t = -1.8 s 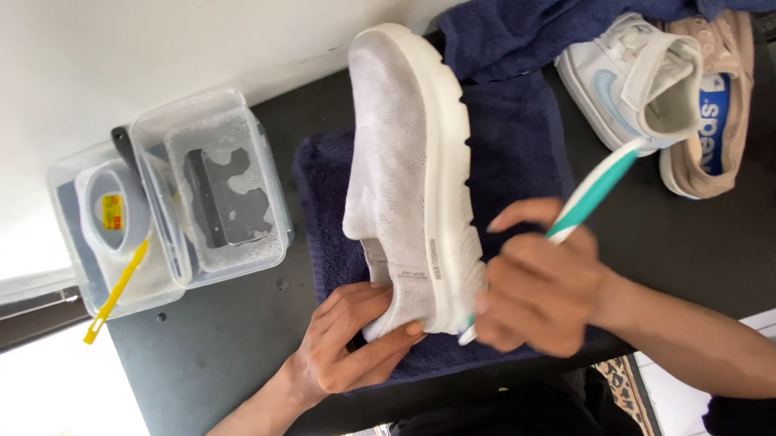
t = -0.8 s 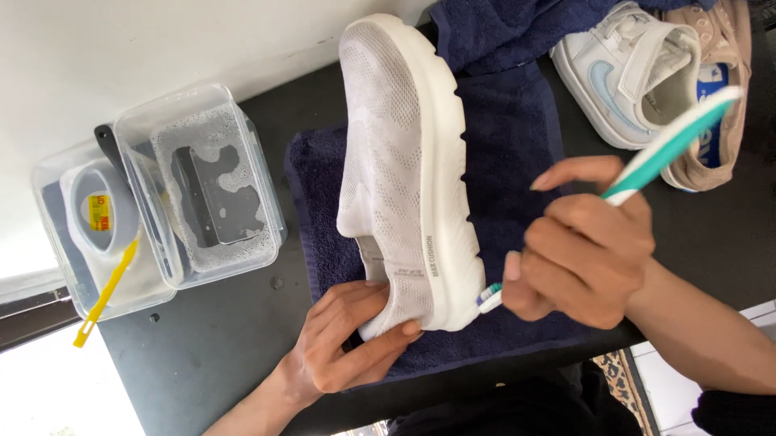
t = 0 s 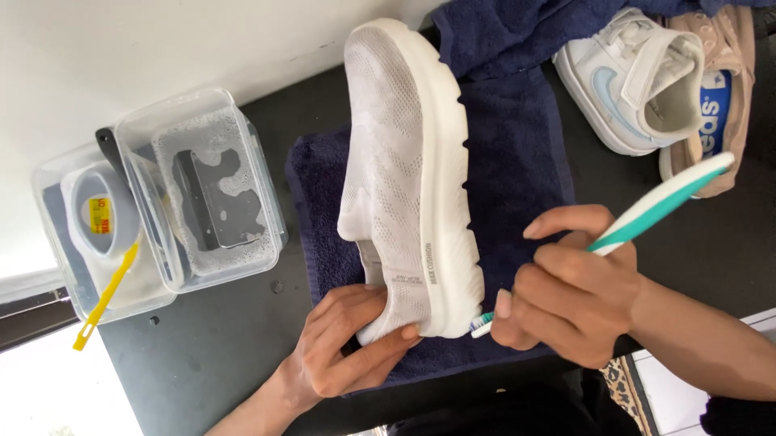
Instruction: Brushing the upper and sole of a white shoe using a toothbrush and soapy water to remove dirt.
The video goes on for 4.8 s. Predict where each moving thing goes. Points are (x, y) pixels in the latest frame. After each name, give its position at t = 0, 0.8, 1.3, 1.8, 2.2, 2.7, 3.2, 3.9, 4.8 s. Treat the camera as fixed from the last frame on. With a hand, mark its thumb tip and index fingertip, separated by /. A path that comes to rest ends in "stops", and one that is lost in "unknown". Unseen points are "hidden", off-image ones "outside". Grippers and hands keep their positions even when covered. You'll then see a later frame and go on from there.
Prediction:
green and white toothbrush: (599, 248) (583, 285) (554, 334) (593, 304) (578, 310) (569, 303) (601, 202) (551, 223) (576, 187)
left hand: (416, 328)/(413, 325) (408, 379)/(411, 345) (400, 415)/(413, 350) (398, 407)/(414, 349) (397, 403)/(413, 348) stops
right hand: (499, 304)/(529, 307) (480, 316)/(508, 318) (469, 344)/(496, 332) (488, 317)/(517, 331) (467, 336)/(504, 331) (457, 337)/(499, 340) (497, 264)/(533, 281) (483, 289)/(524, 292) (507, 241)/(532, 259)

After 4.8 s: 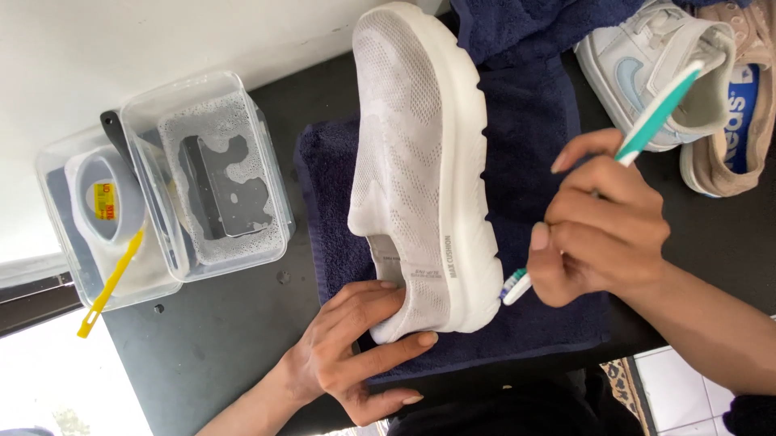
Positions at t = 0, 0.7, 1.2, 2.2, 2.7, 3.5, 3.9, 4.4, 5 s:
green and white toothbrush: (607, 177) (585, 191) (600, 191) (612, 194) (584, 192) (595, 166) (589, 177) (597, 169) (601, 171)
right hand: (532, 233)/(555, 252) (524, 233)/(554, 261) (529, 233)/(562, 259) (528, 249)/(557, 268) (518, 231)/(548, 255) (530, 184)/(554, 226) (529, 198)/(552, 237) (535, 186)/(556, 231) (540, 188)/(561, 234)

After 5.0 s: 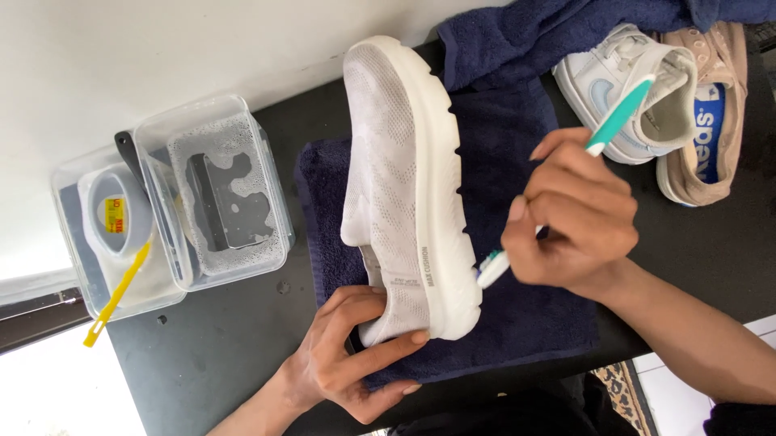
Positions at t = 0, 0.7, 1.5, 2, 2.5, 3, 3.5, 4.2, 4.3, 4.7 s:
green and white toothbrush: (567, 179) (541, 198) (516, 203) (535, 173) (545, 176) (570, 201) (561, 249) (575, 196) (527, 239) (557, 230)
right hand: (513, 196)/(536, 238) (489, 222)/(523, 256) (481, 234)/(517, 263) (495, 190)/(521, 226) (500, 194)/(532, 231) (509, 240)/(542, 269) (502, 299)/(535, 313) (508, 242)/(542, 266) (475, 293)/(517, 304) (489, 280)/(534, 303)

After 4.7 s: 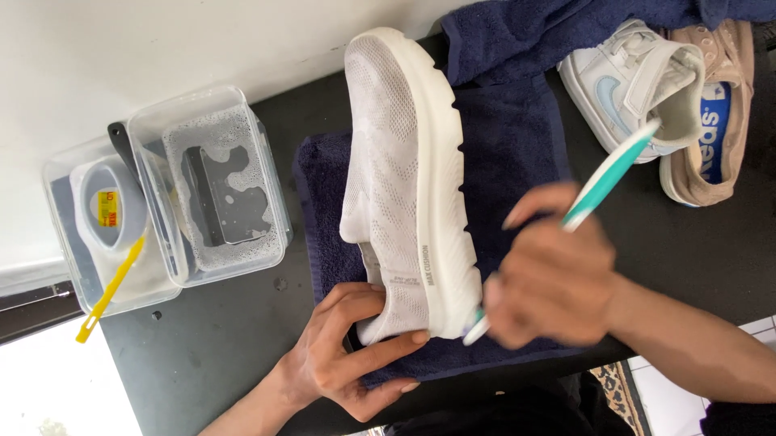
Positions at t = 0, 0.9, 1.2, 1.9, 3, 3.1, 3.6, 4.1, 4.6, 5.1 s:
green and white toothbrush: (564, 230) (563, 321) (622, 231) (541, 266) (575, 186) (578, 178) (566, 206) (545, 225) (557, 214) (562, 205)
right hand: (493, 280)/(539, 303) (496, 317)/(494, 332) (511, 290)/(544, 303) (474, 319)/(517, 323) (510, 215)/(541, 248) (521, 194)/(547, 233) (504, 243)/(538, 266) (494, 268)/(534, 285) (497, 259)/(536, 277) (503, 245)/(537, 266)

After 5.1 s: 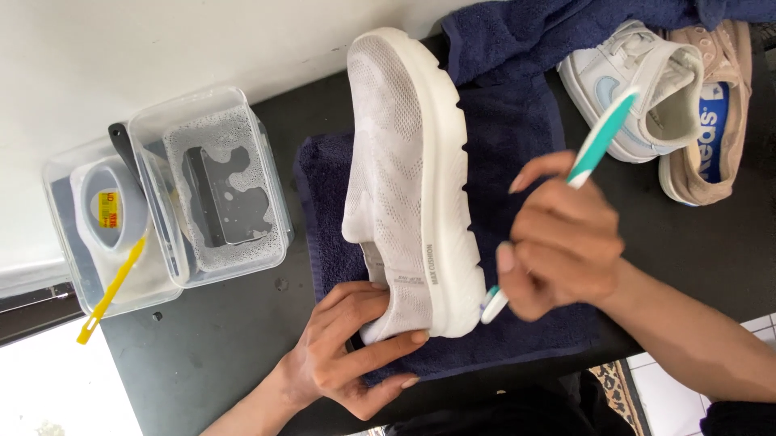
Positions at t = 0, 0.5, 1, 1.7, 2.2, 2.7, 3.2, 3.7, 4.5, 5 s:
white mesh slip-on shoe: (409, 185) (410, 185) (412, 187) (412, 198) (409, 200) (412, 202) (405, 199) (402, 197) (401, 196) (396, 194)
green and white toothbrush: (561, 206) (561, 212) (649, 163) (708, 211) (608, 279) (538, 320) (527, 391) (651, 362) (555, 410) (491, 403)
small navy square towel: (487, 220) (487, 220) (487, 220) (487, 220) (487, 220) (488, 240) (480, 255) (486, 264) (484, 262) (468, 260)
left hand: (412, 376)/(420, 336) (411, 379)/(420, 338) (414, 377)/(422, 338) (417, 379)/(424, 340) (422, 368)/(417, 332) (420, 374)/(424, 341) (407, 332)/(421, 327) (416, 329)/(417, 325) (416, 324)/(416, 321) (408, 330)/(412, 324)
right hand: (504, 245)/(537, 266) (501, 252)/(536, 273) (554, 197)/(571, 232) (720, 202)/(688, 151) (567, 285)/(600, 240) (517, 291)/(525, 241) (471, 367)/(466, 359) (568, 320)/(567, 295) (522, 316)/(497, 320) (445, 342)/(432, 333)

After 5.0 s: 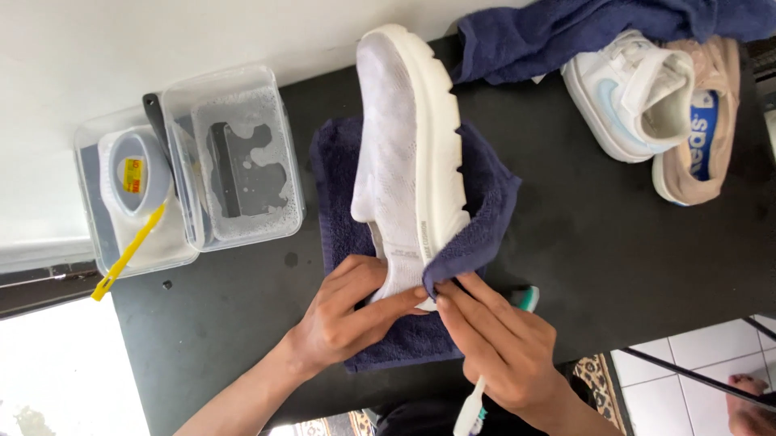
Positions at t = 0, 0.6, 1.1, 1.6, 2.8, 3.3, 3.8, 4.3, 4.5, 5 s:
green and white toothbrush: (492, 366) (524, 384) (512, 370) (516, 343) (599, 327) (523, 323) (524, 333) (518, 306) (516, 329) (679, 327)
left hand: (415, 302)/(420, 293) (415, 304)/(410, 291) (415, 310)/(411, 289) (404, 294)/(395, 268) (419, 307)/(398, 270) (419, 311)/(398, 275) (415, 309)/(377, 270) (418, 308)/(378, 271) (415, 308)/(377, 271) (417, 305)/(376, 265)
right hand: (451, 311)/(438, 301) (480, 384)/(451, 359) (451, 345)/(446, 329) (463, 288)/(460, 288) (529, 335)/(520, 318) (445, 293)/(455, 289) (441, 302)/(449, 302) (444, 264)/(460, 269) (439, 287)/(453, 289) (598, 336)/(583, 309)

